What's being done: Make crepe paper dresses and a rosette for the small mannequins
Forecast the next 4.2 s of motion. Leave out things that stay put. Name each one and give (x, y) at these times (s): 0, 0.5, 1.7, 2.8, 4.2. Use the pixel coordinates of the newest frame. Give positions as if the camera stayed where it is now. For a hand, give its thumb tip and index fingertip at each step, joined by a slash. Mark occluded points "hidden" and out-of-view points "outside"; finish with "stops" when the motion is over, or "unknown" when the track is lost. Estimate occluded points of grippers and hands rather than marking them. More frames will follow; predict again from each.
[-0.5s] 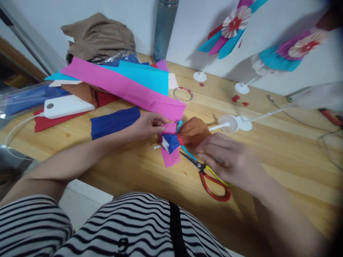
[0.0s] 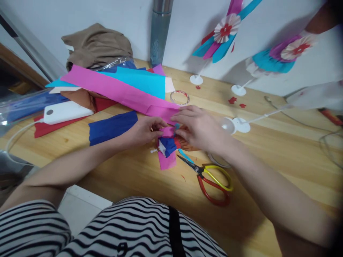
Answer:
small mannequin with brown crepe skirt and blue top: (188, 140) (187, 139) (189, 140) (188, 134) (187, 132)
small pink crepe paper piece: (167, 152) (167, 153) (166, 154) (170, 155) (173, 157)
left hand: (165, 133)/(167, 130) (172, 145)/(169, 130) (168, 143)/(170, 143) (175, 154)/(171, 143) (175, 153)/(173, 149)
right hand: (177, 128)/(172, 126) (175, 132)/(170, 134) (178, 144)/(173, 145) (192, 148)/(186, 147) (184, 150)/(174, 148)

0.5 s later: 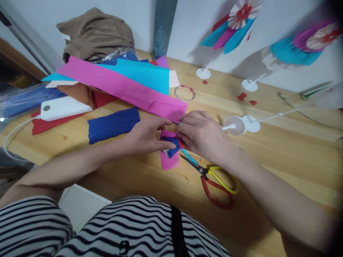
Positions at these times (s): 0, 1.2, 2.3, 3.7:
small mannequin with brown crepe skirt and blue top: (192, 138) (194, 140) (193, 134) (191, 132)
small pink crepe paper piece: (169, 153) (169, 154) (173, 155) (176, 158)
left hand: (175, 145)/(173, 129) (171, 142)/(174, 143) (178, 155)/(174, 142) (178, 154)/(176, 149)
right hand: (178, 131)/(173, 133) (182, 145)/(177, 145) (197, 149)/(191, 148) (188, 151)/(177, 148)

